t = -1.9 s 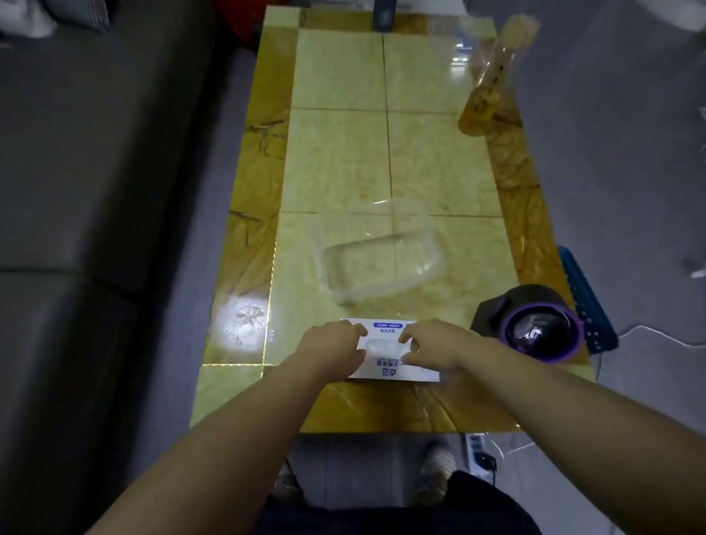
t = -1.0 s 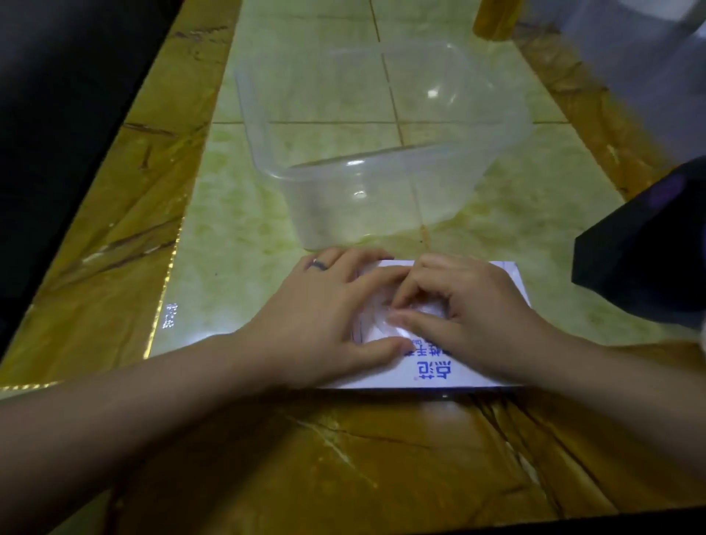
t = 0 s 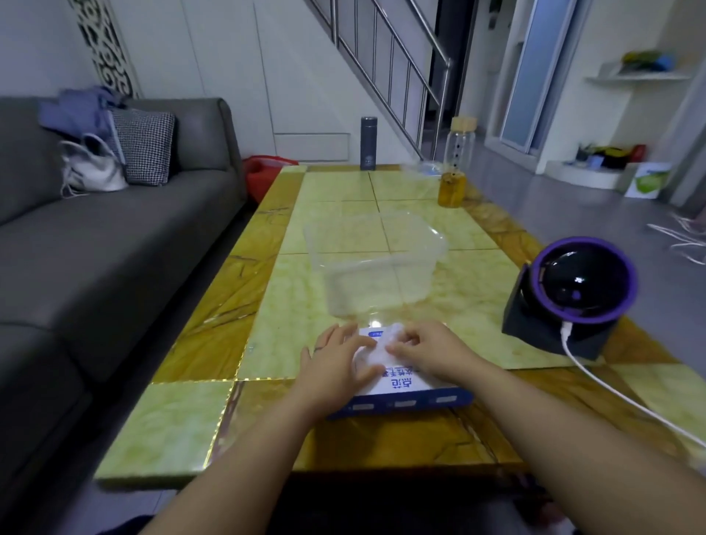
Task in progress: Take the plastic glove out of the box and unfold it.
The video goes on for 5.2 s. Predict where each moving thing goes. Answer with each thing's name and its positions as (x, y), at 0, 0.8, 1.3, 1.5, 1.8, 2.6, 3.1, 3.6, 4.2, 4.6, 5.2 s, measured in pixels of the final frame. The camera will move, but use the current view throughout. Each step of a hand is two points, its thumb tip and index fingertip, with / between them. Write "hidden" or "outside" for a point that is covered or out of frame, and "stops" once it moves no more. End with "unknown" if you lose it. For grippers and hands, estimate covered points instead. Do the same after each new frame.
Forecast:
white and blue glove box: (395, 372) (401, 371) (393, 360) (386, 362) (383, 359) (372, 349) (325, 335) (330, 340) stops
clear plastic glove: (381, 347) (391, 328) (382, 321) (389, 333) (383, 330) (443, 292) (390, 351) (392, 340) (369, 314) (344, 326) (332, 312)
left hand: (383, 363)/(376, 341) (377, 312)/(374, 325) (373, 318)/(373, 334) (380, 322)/(378, 339) (397, 359)/(383, 319) (370, 348)/(355, 294) (336, 305)/(325, 280) (337, 300)/(344, 303) (284, 286)/(276, 275) (342, 301)/(350, 289) (292, 272)/(304, 275)
right hand: (386, 344)/(397, 357) (392, 333)/(401, 340) (383, 324)/(385, 305) (378, 357)/(375, 331) (382, 340)/(394, 339) (464, 259)/(457, 275) (383, 321)/(377, 321) (391, 327)/(391, 304) (401, 297)/(399, 293) (347, 292)/(347, 279) (359, 256)/(362, 246)

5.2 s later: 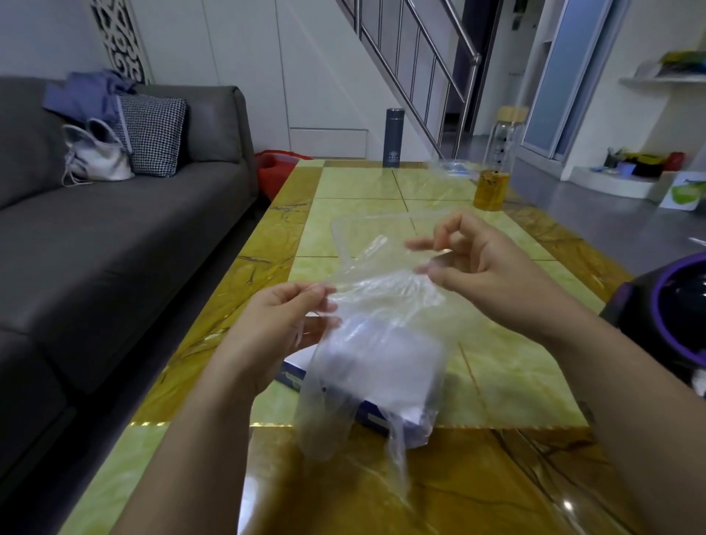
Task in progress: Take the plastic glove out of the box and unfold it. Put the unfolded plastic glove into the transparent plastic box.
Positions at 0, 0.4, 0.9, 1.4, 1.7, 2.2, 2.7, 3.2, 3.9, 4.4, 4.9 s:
white and blue glove box: (364, 375) (364, 375) (364, 375) (364, 375) (364, 375) (364, 375) (364, 375) (364, 375) (364, 375) (372, 372) (402, 394)
clear plastic glove: (381, 347) (390, 365) (380, 349) (377, 313) (409, 222) (424, 241) (412, 279) (402, 298) (417, 307) stops
left hand: (324, 286)/(340, 291) (322, 318)/(340, 315) (337, 306)/(304, 269) (259, 321)/(259, 293) (244, 225)/(247, 207) (400, 243)/(374, 272) (386, 256)/(375, 265) (372, 268)/(389, 269) (370, 252)/(386, 240) (343, 338)/(338, 321) (385, 382)/(367, 327)
right hand: (422, 270)/(430, 256) (417, 309)/(389, 277) (409, 307)/(385, 249) (431, 288)/(410, 229) (452, 184)/(439, 133) (456, 233)/(453, 206) (432, 246)/(438, 227) (429, 314)/(412, 274) (410, 242)/(404, 249) (417, 270)/(404, 262) (393, 361)/(401, 370)

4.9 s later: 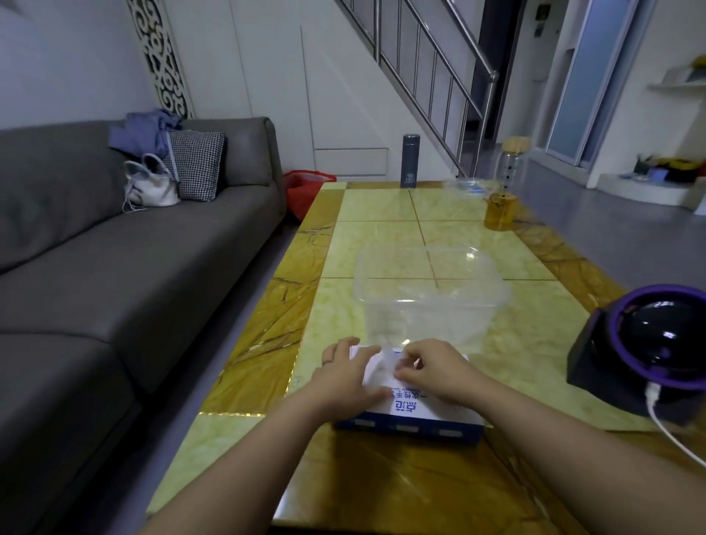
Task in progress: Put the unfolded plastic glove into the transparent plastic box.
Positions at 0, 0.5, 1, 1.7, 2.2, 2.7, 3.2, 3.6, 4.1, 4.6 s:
clear plastic glove: (389, 362) (393, 367) (394, 343) (417, 300) (401, 310) (396, 310) (408, 291) (416, 268) (429, 293) (420, 318)
left hand: (390, 386)/(377, 342) (403, 388)/(389, 357) (407, 394)/(387, 364) (409, 394)/(393, 353) (390, 282)/(397, 289) (375, 279)/(380, 279) (325, 282)/(333, 288) (345, 236)/(349, 219) (409, 289)/(404, 282) (401, 309)/(404, 299)
right hand: (396, 370)/(402, 377) (390, 370)/(398, 373) (397, 342)/(402, 354) (423, 257)/(426, 264) (420, 280)/(420, 266) (424, 271)/(415, 254) (439, 263)/(424, 213) (439, 244)/(438, 200) (460, 287)/(451, 258) (438, 330)/(438, 302)

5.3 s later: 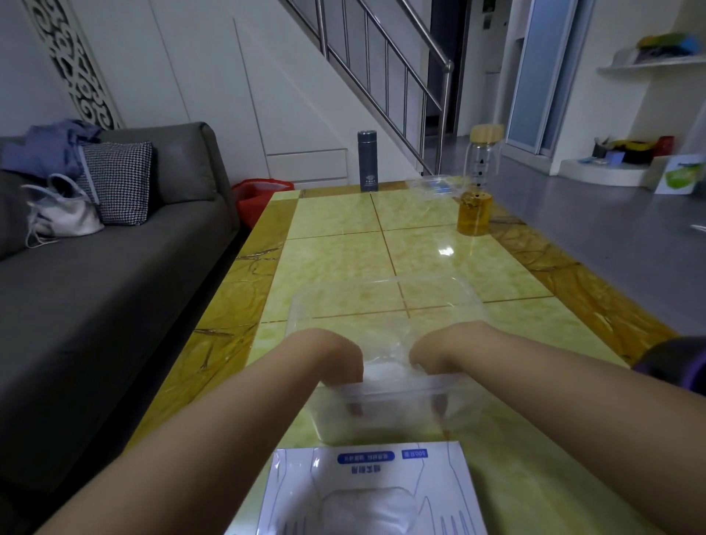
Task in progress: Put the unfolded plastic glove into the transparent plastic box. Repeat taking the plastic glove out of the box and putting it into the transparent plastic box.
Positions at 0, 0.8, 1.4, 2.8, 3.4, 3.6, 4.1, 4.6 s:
white and blue glove box: (370, 494) (370, 494) (396, 513) (399, 504) stops
clear plastic glove: (386, 381) (399, 429) (399, 429) hidden hidden hidden hidden hidden
clear plastic glove: hidden hidden outside (405, 477) (337, 361) (342, 338) (286, 294) (320, 284)
left hand: (360, 407)/(343, 389) outside/(364, 478) outside/(350, 474) outside/(320, 411) (310, 318)/(339, 260) (300, 308)/(309, 224) (267, 269)/(288, 222) (298, 278)/(309, 241)
right hand: (437, 417)/(419, 369) (384, 511)/(373, 495) outside (416, 393)/(413, 348) (449, 322)/(478, 256) (425, 298)/(456, 197) (392, 257)/(390, 277) (353, 260)/(338, 194)

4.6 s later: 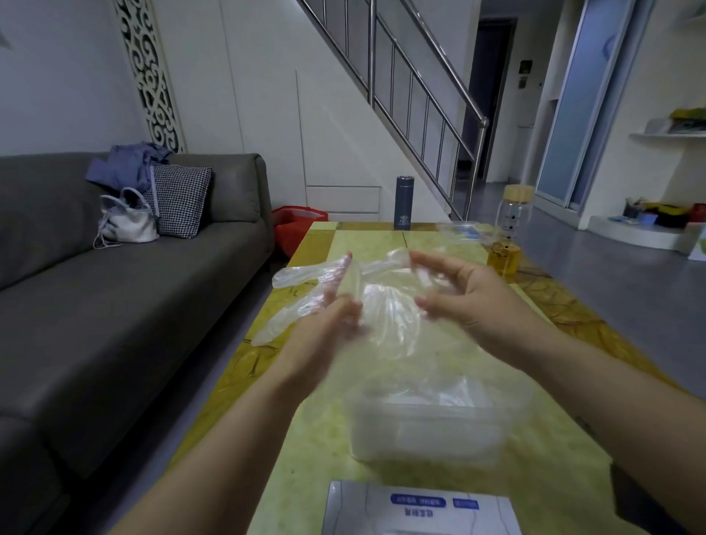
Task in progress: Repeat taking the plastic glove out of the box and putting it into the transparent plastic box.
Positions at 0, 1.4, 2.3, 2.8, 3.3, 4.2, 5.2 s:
white and blue glove box: (419, 512) (419, 512) (419, 512) outside outside outside outside
clear plastic glove: (381, 314) (417, 412) (438, 459) (438, 459) (438, 459) (438, 459) hidden
clear plastic glove: hidden hidden hidden hidden outside outside (440, 524)
left hand: (368, 308)/(376, 279) (390, 412)/(404, 400) outside/(405, 498) outside/(402, 499) outside/(400, 497) outside/(396, 485) outside/(416, 509)
right hand: (413, 299)/(404, 246) (460, 446)/(436, 406) outside/(401, 522) outside outside/(411, 531) outside (428, 461)/(418, 472)

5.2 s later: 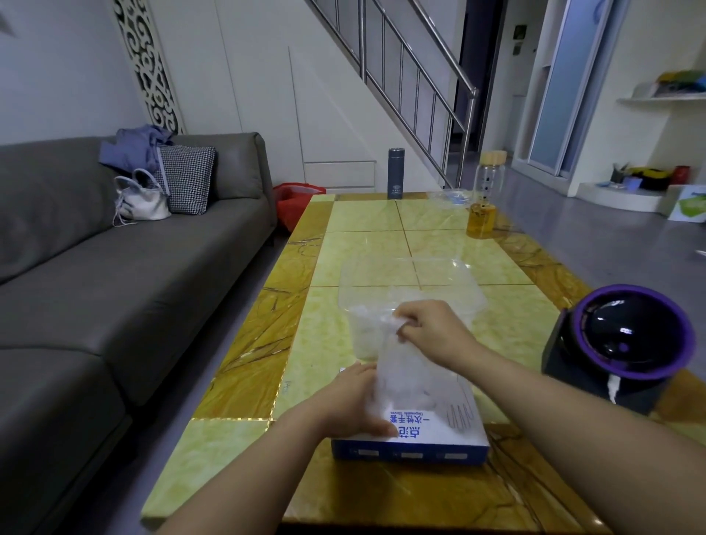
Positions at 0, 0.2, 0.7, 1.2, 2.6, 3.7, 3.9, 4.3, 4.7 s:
clear plastic glove: (410, 364) (420, 355) (422, 299) (405, 332) (434, 389) (414, 334) (399, 317) (379, 298) (377, 294)
left hand: (403, 426)/(398, 369) (404, 429)/(394, 374) (403, 415)/(384, 347) (394, 327)/(399, 326) (424, 443)/(415, 432) (413, 293)/(414, 293) (402, 255)/(399, 254) (364, 217)/(360, 227) (369, 215)/(361, 226)
right hand: (403, 330)/(396, 336) (413, 323)/(405, 300) (429, 275)/(429, 244) (418, 306)/(423, 306) (468, 359)/(452, 368) (440, 267)/(416, 240) (431, 239)/(410, 176) (441, 260)/(410, 229) (411, 242)/(392, 230)

